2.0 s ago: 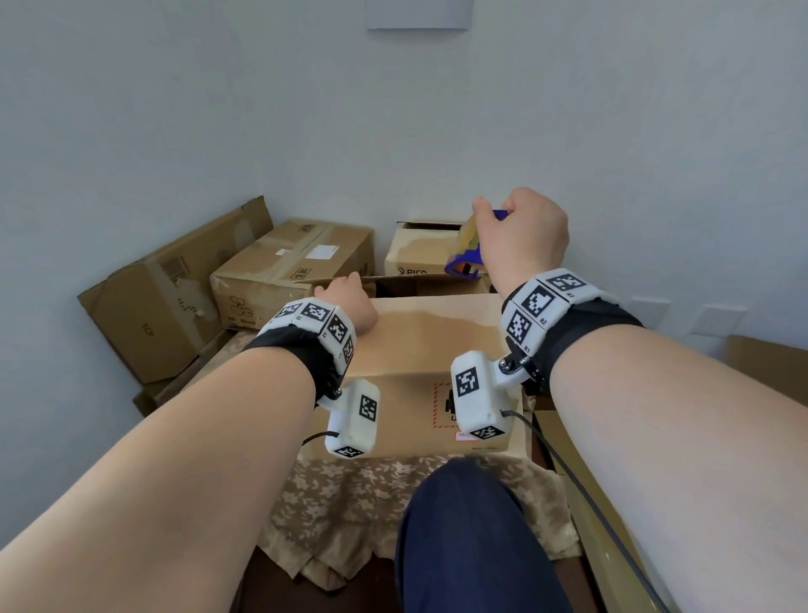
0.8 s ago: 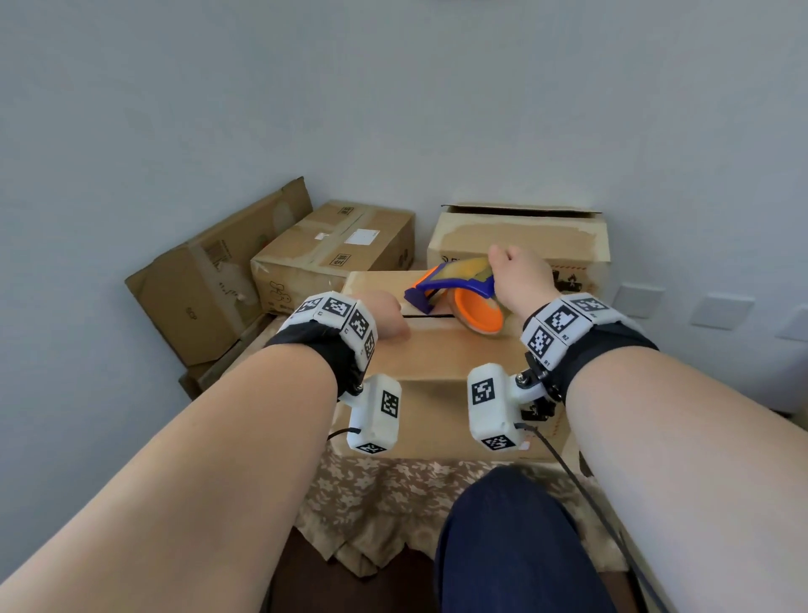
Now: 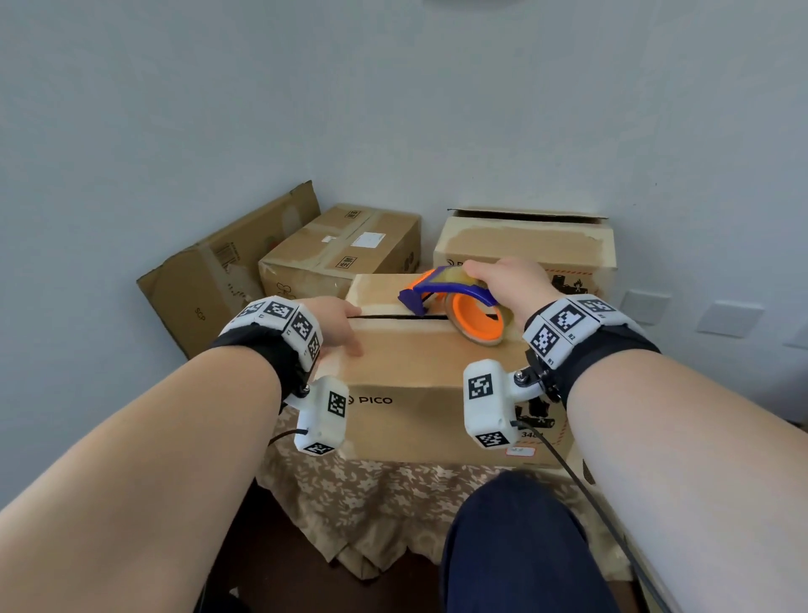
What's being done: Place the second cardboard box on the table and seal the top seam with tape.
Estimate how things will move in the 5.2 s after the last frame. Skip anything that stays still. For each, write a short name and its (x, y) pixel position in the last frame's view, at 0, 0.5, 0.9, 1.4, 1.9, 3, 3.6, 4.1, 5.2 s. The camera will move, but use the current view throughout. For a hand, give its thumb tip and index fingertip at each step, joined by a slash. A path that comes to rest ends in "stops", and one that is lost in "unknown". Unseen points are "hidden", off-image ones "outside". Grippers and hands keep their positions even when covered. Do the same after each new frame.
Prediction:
blue and orange tape dispenser: (460, 300) (417, 294) (416, 296) (418, 295) (407, 295) (396, 298) (377, 307) stops
left hand: (362, 354)/(360, 309) (364, 354)/(367, 322) (335, 292)/(339, 305) (359, 302)/(359, 299) (342, 311)/(356, 313) (314, 329)/(310, 331) (335, 347)/(327, 351) (338, 339)/(333, 349) (355, 329)/(360, 339)
right hand: (462, 263)/(478, 290) (417, 260)/(433, 285) (419, 260)/(431, 286) (422, 261)/(432, 288) (399, 260)/(429, 282) (400, 266)/(414, 281) (394, 279)/(393, 278) (393, 280)/(391, 280) (397, 286)/(396, 282)

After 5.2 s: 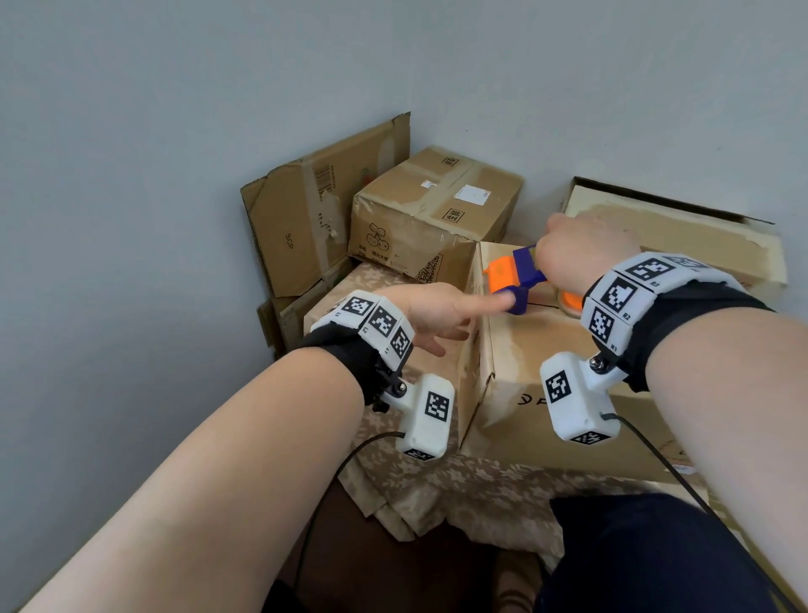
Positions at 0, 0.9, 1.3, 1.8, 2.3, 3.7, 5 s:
brown PICO cardboard box: (543, 360) (608, 349) (622, 347) (608, 341) (597, 346) (611, 360) (622, 365)
blue and orange tape dispenser: (525, 276) (612, 253) (642, 249) (655, 252) (670, 258) (716, 277) outside
left hand: (519, 298)/(489, 308) (557, 337)/(557, 289) (620, 344)/(585, 303) (613, 338)/(587, 292) (610, 336)/(590, 287) (668, 361)/(606, 288) (646, 357)/(651, 282)
right hand: (558, 256)/(556, 252) (651, 221)/(658, 222) (662, 222)/(679, 240) (663, 229)/(684, 245) (675, 234)/(716, 250) (722, 246)/(765, 269) outside

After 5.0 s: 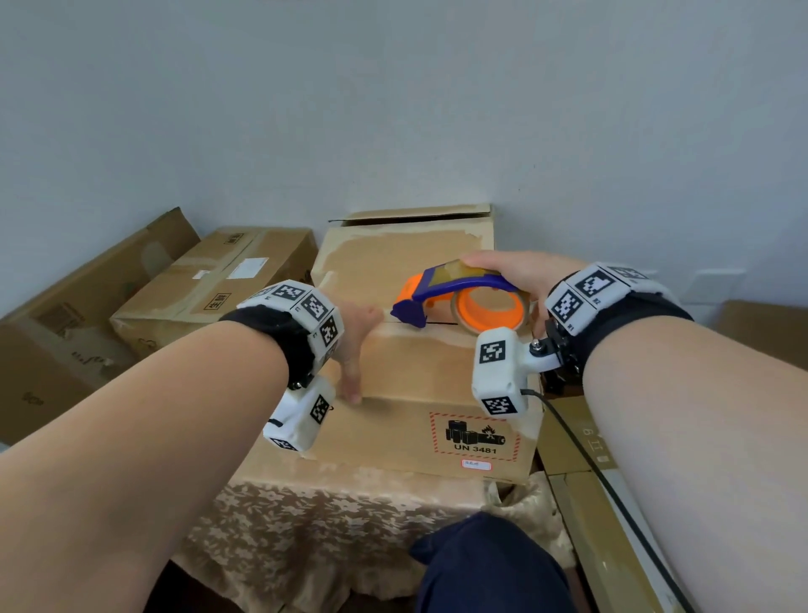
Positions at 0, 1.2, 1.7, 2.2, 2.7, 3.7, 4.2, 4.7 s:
brown PICO cardboard box: (423, 379) (308, 442) (308, 456) (323, 435) (325, 433) (335, 438) (338, 432) (341, 430)
blue and orange tape dispenser: (462, 294) (349, 350) (350, 353) (347, 355) (350, 356) (379, 389) (428, 407) (434, 412)
left hand: (352, 400)/(373, 313) (293, 426)/(296, 387) (348, 463)/(318, 419) (356, 472)/(321, 404) (360, 480)/(321, 397) (361, 481)/(311, 428) (355, 475)/(295, 408) (354, 478)/(324, 345)
right hand: (466, 269)/(493, 296) (326, 319)/(376, 330) (321, 316)/(369, 331) (335, 321)/(375, 351) (321, 330)/(367, 343) (367, 356)/(405, 374) (412, 375)/(452, 396) (420, 379)/(456, 402)

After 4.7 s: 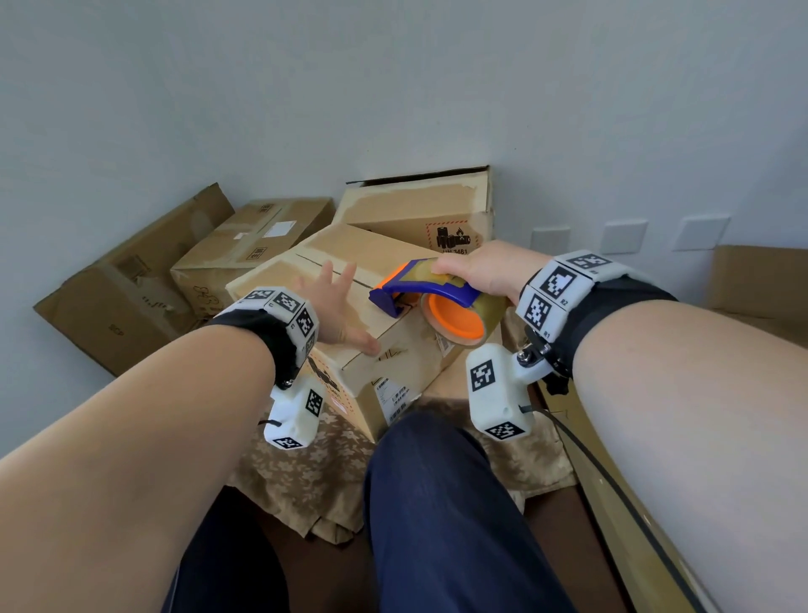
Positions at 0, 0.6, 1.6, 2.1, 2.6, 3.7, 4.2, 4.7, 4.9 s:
brown PICO cardboard box: (366, 324) (370, 322) (369, 327) (381, 329) (386, 334) (384, 322) (366, 320) (360, 322) (356, 325)
blue and orange tape dispenser: (437, 294) (440, 296) (469, 324) (480, 338) (496, 348) (477, 342) (466, 326) (458, 322) (455, 322)
left hand: (377, 354)/(350, 262) (379, 353)/(372, 277) (379, 354)/(386, 278) (392, 319)/(381, 295) (417, 304)/(400, 279) (426, 297)/(394, 297) (404, 284)/(386, 288) (394, 301)/(396, 291) (380, 306)/(388, 298)
right hand: (425, 266)/(454, 289) (433, 264)/(463, 287) (463, 298)/(481, 332) (469, 308)/(493, 340) (496, 329)/(502, 357) (472, 296)/(496, 316) (472, 297)/(490, 288) (458, 281)/(472, 275) (452, 279)/(465, 276)

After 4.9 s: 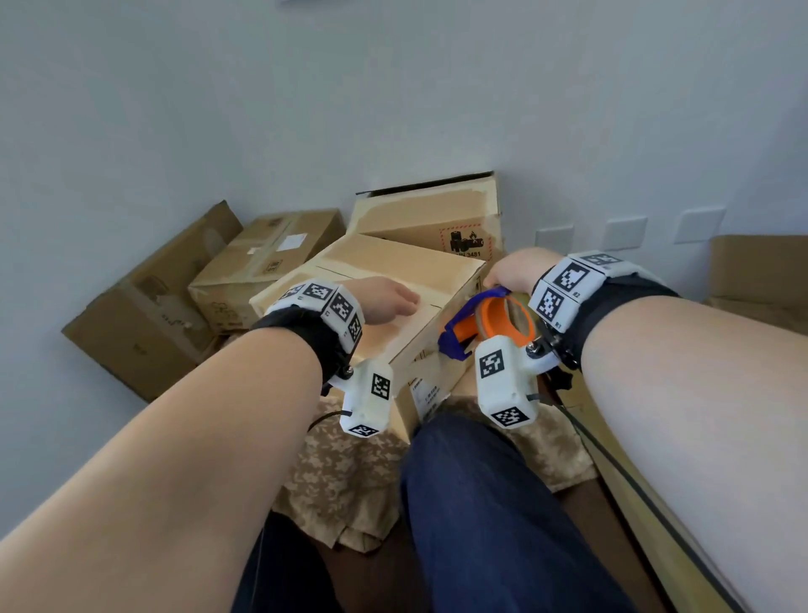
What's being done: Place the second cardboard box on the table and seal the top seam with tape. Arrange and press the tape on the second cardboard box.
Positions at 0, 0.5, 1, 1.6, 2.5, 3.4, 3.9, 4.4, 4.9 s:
blue and orange tape dispenser: (490, 320) (484, 327) (479, 335) (487, 233) (417, 252) (413, 243) stops
left hand: (412, 308)/(416, 301) (371, 306)/(373, 299) (373, 311)/(374, 303) (373, 306)/(366, 300) (319, 300)/(300, 289) (312, 316)/(275, 319) (333, 267)/(320, 284) (379, 274)/(369, 283) (343, 277)/(324, 292)

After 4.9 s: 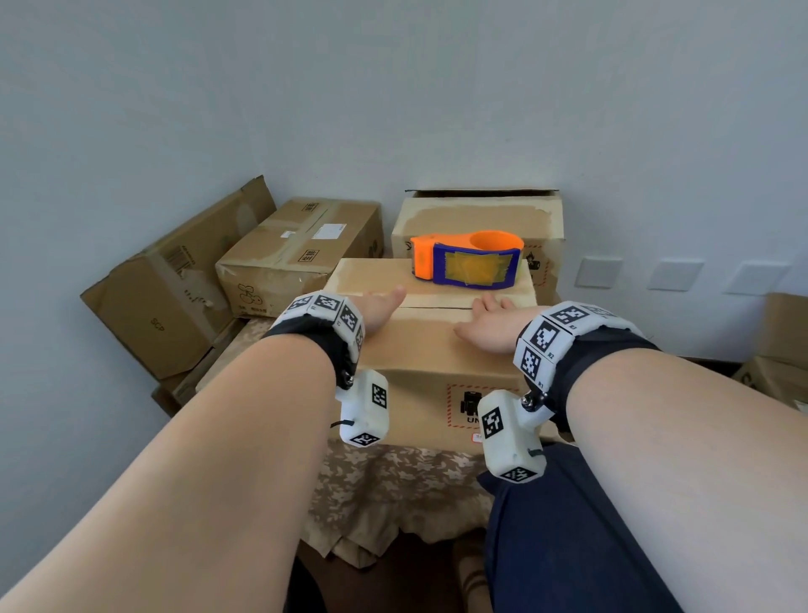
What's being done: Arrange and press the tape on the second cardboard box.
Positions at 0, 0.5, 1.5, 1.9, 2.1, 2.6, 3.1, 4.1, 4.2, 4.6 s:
brown PICO cardboard box: (432, 351) (432, 351) (432, 351) (432, 351) (432, 351) (432, 351) (439, 354) (450, 342) (446, 344) (438, 346)
left hand: (403, 288)/(373, 298) (369, 279)/(340, 299) (246, 271)/(291, 315) (242, 263)/(300, 307) (271, 263)/(327, 303) (291, 293)/(326, 334) (334, 388)/(327, 312) (379, 316)/(382, 305) (416, 323)/(421, 302) (485, 388)/(455, 318)
right hand: (458, 325)/(480, 301) (465, 321)/(513, 292) (296, 326)/(321, 301) (306, 334)/(314, 302) (304, 338)/(318, 299) (303, 342)/(319, 302) (375, 328)/(383, 298) (486, 325)/(510, 318) (479, 327)/(497, 327) (506, 337)/(494, 334)

